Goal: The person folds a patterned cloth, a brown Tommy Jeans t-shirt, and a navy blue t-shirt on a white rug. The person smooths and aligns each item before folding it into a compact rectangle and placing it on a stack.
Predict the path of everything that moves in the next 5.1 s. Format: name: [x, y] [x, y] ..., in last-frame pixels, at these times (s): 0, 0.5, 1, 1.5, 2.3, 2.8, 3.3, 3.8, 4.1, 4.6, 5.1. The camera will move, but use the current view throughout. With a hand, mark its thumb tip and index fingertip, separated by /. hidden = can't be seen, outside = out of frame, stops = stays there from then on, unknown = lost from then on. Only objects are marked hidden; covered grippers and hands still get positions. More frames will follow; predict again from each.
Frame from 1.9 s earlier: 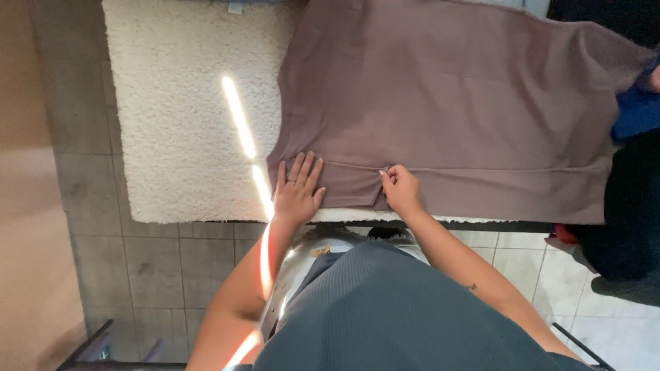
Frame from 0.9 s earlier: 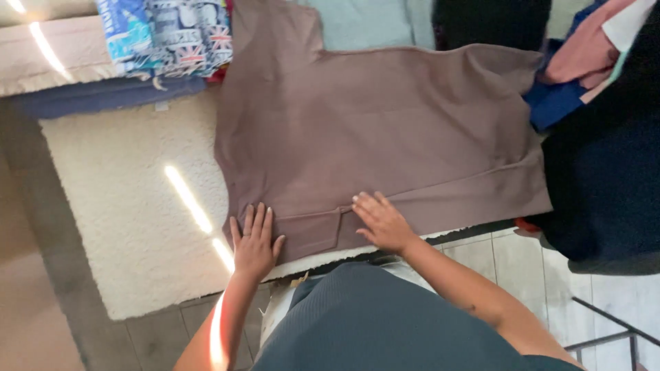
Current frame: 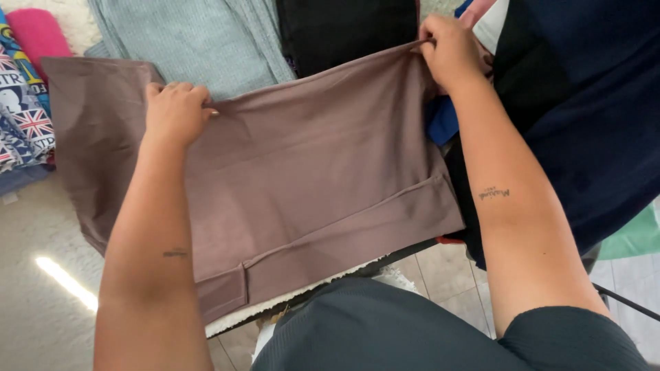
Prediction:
brown Tommy Jeans t-shirt: [273, 180] [280, 174] [281, 201] [271, 225] [273, 217] [271, 220] [268, 223] [268, 224] [260, 229] [249, 236] [261, 233]
left hand: [213, 110]/[200, 107] [205, 110]/[190, 110] [193, 150]/[184, 163] [232, 228]/[231, 215] [221, 163]/[219, 172] [171, 143]/[169, 136] [166, 291]/[152, 299] [103, 195]/[91, 197] [91, 200]/[79, 200] [133, 207]/[118, 196] [112, 217]/[57, 214]
right hand: [428, 40]/[429, 40] [425, 47]/[431, 41] [446, 96]/[436, 96] [439, 144]/[425, 144] [424, 106]/[434, 101] [346, 181]/[347, 163] [343, 179]/[341, 164] [281, 216]/[273, 200] [281, 218]/[270, 200] [219, 213]/[207, 201] [228, 195]/[226, 166]

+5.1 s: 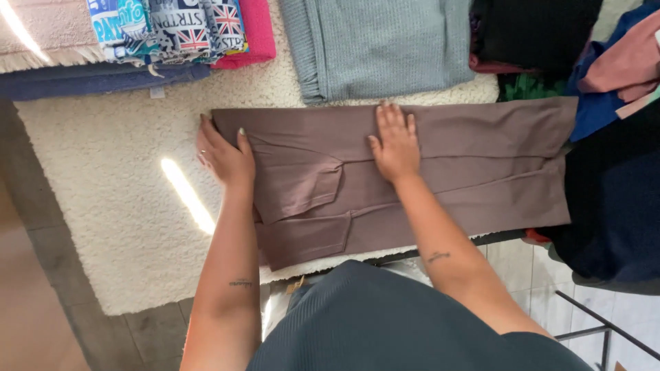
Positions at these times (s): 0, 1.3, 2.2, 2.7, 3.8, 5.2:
brown Tommy Jeans t-shirt: [392, 180] [338, 188] [321, 186] [334, 185] [351, 181] [360, 179]
left hand: [245, 134]/[205, 116] [194, 131]/[191, 128] [238, 161]/[223, 134] [244, 163]/[229, 135] [416, 145]/[410, 110] [495, 132]/[491, 98]
right hand: [365, 137]/[374, 108] [227, 273]/[226, 277] [241, 162]/[238, 133] [353, 139]/[367, 110] [502, 113]/[506, 116] [503, 97]/[505, 111]

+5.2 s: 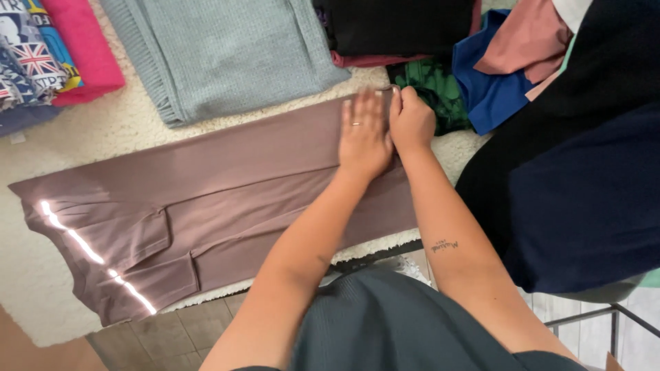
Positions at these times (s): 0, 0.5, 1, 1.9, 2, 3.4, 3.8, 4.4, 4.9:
brown Tommy Jeans t-shirt: [237, 201] [234, 203] [238, 205] [175, 234] [170, 231] [173, 230] [180, 226] [179, 227] [192, 225]
left hand: [390, 131]/[374, 95] [347, 135]/[318, 104] [315, 145]/[297, 115] [50, 271]/[52, 260] [54, 261]/[59, 251] [50, 212]/[26, 213] [81, 215]/[60, 188] [30, 271]/outside [91, 311]/[95, 308]
right hand: [393, 91]/[401, 105] [391, 91]/[401, 106] [396, 88]/[408, 99] [171, 231]/[148, 227] [137, 238]/[125, 232] [125, 188]/[114, 177] [110, 221]/[97, 188] [133, 239]/[128, 225] [104, 309]/[104, 311]

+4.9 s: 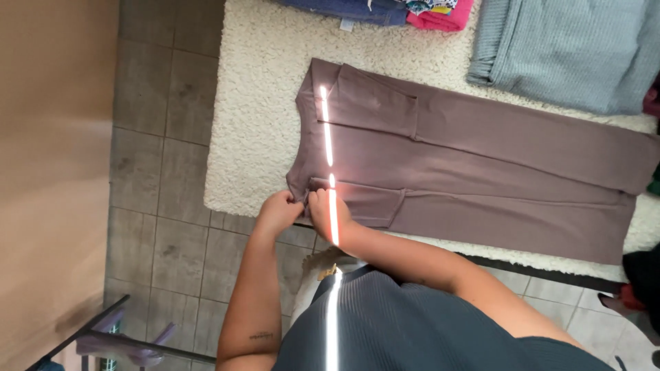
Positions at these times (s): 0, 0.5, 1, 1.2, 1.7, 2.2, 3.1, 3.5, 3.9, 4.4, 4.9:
brown Tommy Jeans t-shirt: [464, 170] [475, 169] [497, 171] [529, 171] [566, 189] [595, 193] [573, 201] [481, 157] [364, 147] stops
left hand: [303, 202]/[296, 202] [323, 82]/[307, 73] [339, 85]/[330, 47] [394, 81]/[396, 30] outside outside [554, 162]/[550, 147] [390, 199]/[383, 168] [315, 211]/[303, 209] [310, 199]/[301, 205] [302, 88]/[290, 86]
right hand: [312, 207]/[314, 208] [315, 211]/[313, 208] [329, 216]/[330, 206] [388, 223]/[390, 213] [594, 262]/[593, 253] [612, 267]/[603, 266] [618, 258]/[621, 241] [599, 182]/[600, 153] [437, 180]/[439, 179] [436, 193]/[444, 203] [438, 91]/[447, 97]

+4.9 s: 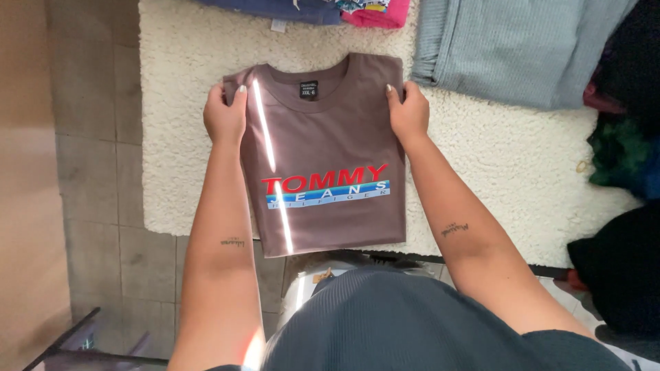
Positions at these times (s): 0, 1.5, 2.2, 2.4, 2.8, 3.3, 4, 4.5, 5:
brown Tommy Jeans t-shirt: [322, 155] [329, 151] [327, 157] [329, 154] [326, 151] [327, 158] [338, 170] [570, 81] outside
left hand: [244, 92]/[231, 90] [337, 166]/[332, 142] [295, 207]/[269, 184] [326, 164]/[322, 134] [280, 99]/[257, 70] [252, 198]/[245, 175] [288, 197]/[281, 197] [463, 0]/outside [440, 23]/[422, 13]
right hand: [390, 89]/[400, 95] [368, 167]/[362, 149] [395, 163]/[410, 141] [333, 161]/[327, 139] [364, 100]/[367, 65] [405, 184]/[406, 167] [407, 187]/[406, 169] outside [595, 27]/[599, 27]

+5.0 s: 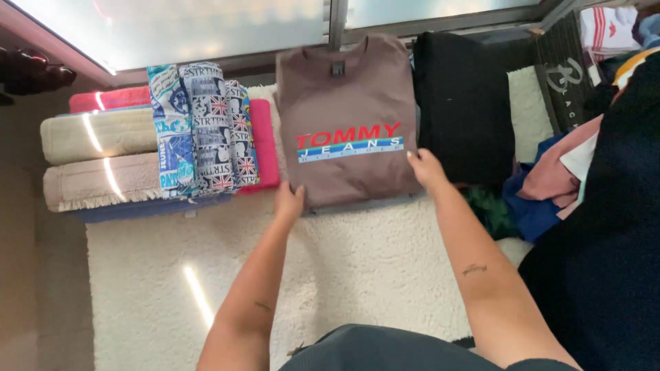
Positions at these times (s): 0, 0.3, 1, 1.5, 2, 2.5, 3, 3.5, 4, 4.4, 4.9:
brown Tommy Jeans t-shirt: [348, 124] [347, 125] [349, 129] [340, 142] [339, 146] [334, 139] [337, 138] [339, 139] [344, 143] [348, 146] [348, 146]
navy blue t-shirt: [624, 247] [624, 247] [624, 247] [624, 247] [624, 247] [624, 247] [624, 247] [624, 247] [624, 247] [624, 247] outside
left hand: [300, 182]/[289, 176] [295, 187]/[298, 197] [330, 174]/[307, 164] [307, 171]/[290, 162] [299, 127]/[282, 122] [280, 120]/[258, 105] [327, 178]/[315, 153] [336, 190]/[323, 166] [317, 234]/[304, 209] [375, 269]/[379, 256] [457, 275]/[461, 261]
right hand: [404, 152]/[411, 147] [410, 158]/[414, 164] [405, 172]/[408, 179] [398, 186]/[405, 190] [385, 130]/[409, 126] [387, 107]/[399, 104] [401, 112]/[403, 116] [347, 184]/[352, 160] [401, 217]/[421, 198] [541, 258]/[549, 255] [648, 258]/[657, 258]

